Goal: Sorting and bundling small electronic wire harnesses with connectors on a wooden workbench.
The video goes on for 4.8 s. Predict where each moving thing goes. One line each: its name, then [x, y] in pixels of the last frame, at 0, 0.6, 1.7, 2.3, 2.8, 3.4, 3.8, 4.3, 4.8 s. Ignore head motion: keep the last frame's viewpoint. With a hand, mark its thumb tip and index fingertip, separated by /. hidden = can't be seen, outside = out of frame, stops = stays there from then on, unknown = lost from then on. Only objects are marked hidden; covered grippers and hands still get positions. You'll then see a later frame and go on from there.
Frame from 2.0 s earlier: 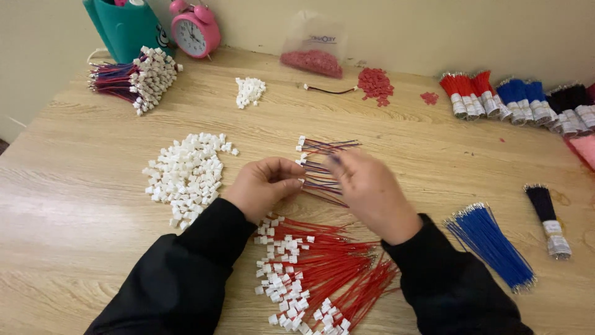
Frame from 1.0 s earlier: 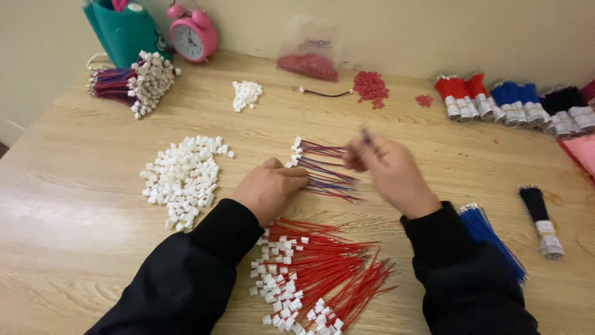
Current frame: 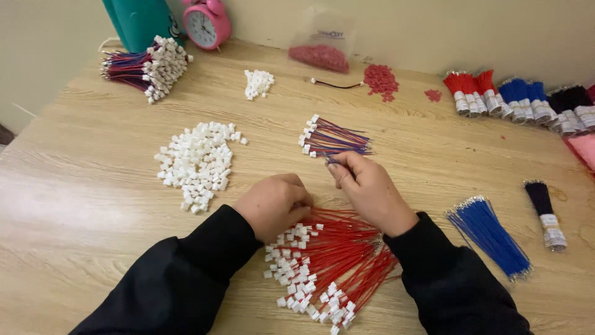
small bunch of blue wires: [335, 163] [335, 169] [340, 162] [346, 161] [342, 162] [342, 164] [342, 163] [340, 164] [345, 148]
wire harness with white connector: hidden [320, 208] [322, 167] [325, 168] [324, 170] [324, 167] [324, 166] [324, 166] [330, 160]
left hand: [310, 211]/[308, 206] [303, 208]/[307, 202] [319, 171]/[318, 164] [315, 171]/[318, 163] [316, 167]/[318, 167] [312, 159]/[319, 160] [314, 160]/[320, 160] [316, 161]/[320, 163] [315, 156]/[317, 153]
right hand: [332, 166]/[327, 168] [336, 171]/[330, 176] [327, 165]/[325, 165] [332, 164]/[329, 164] [331, 165]/[328, 165] [328, 169]/[330, 170] [330, 168]/[333, 171] [328, 169]/[330, 170] [342, 147]/[335, 153]

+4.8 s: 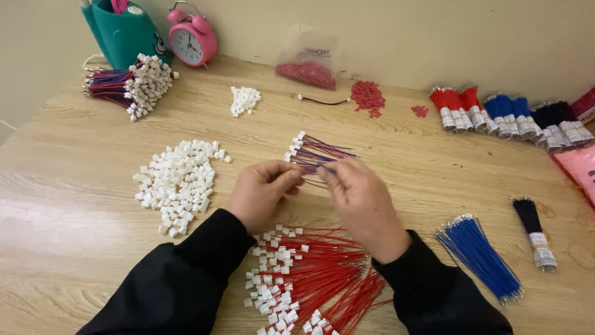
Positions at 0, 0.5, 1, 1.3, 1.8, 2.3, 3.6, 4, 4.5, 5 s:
small bunch of blue wires: [327, 169] [313, 215] [328, 193] [325, 189] [335, 185] [331, 187] [325, 191] [317, 191] [320, 208] [325, 198]
wire harness with white connector: hidden hidden [304, 199] [305, 198] [307, 193] [307, 194] [308, 195] [305, 183] [314, 181] [314, 181]
wire harness with white connector: hidden hidden hidden hidden hidden hidden hidden hidden [311, 189] [315, 215]
left hand: [300, 175]/[302, 172] [291, 181]/[293, 164] [295, 195]/[300, 191] [302, 193]/[307, 191] [296, 184]/[303, 187] [296, 183]/[304, 189] [302, 187]/[308, 192] [295, 179]/[298, 173] [292, 193]/[305, 183] [303, 209]/[309, 202]
right hand: [324, 169]/[318, 174] [312, 225]/[323, 224] [320, 199]/[324, 196] [321, 192]/[316, 194] [317, 188]/[317, 189] [317, 193]/[318, 191] [310, 196]/[314, 197] [317, 194]/[312, 195] [317, 218]/[324, 214] [318, 205]/[316, 205]

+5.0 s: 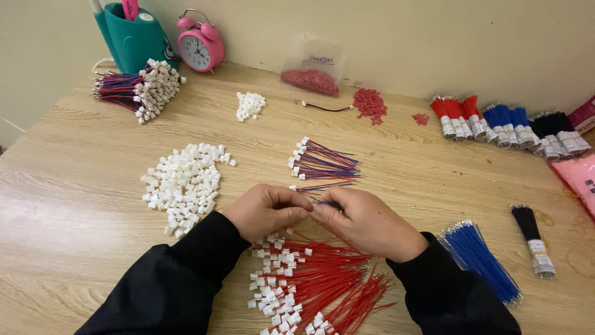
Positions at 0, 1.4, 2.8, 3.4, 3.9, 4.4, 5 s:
small bunch of blue wires: [329, 204] [340, 190] [328, 192] [322, 201] [322, 207] [329, 193] [335, 195]
wire harness with white connector: [318, 221] [313, 195] [310, 196] [313, 188] [330, 186] hidden hidden
wire harness with white connector: hidden hidden hidden hidden [318, 191] [316, 206] [316, 205]
left hand: [307, 214]/[313, 207] [299, 193]/[306, 188] [303, 198]/[307, 185] [294, 195]/[299, 184] [301, 208]/[310, 192] [307, 199]/[310, 190] [307, 197]/[308, 193]
right hand: [322, 210]/[320, 211] [324, 194]/[322, 196] [317, 199]/[321, 199] [319, 207]/[320, 207] [321, 222]/[329, 220] [324, 197]/[319, 198] [322, 193]/[317, 193]

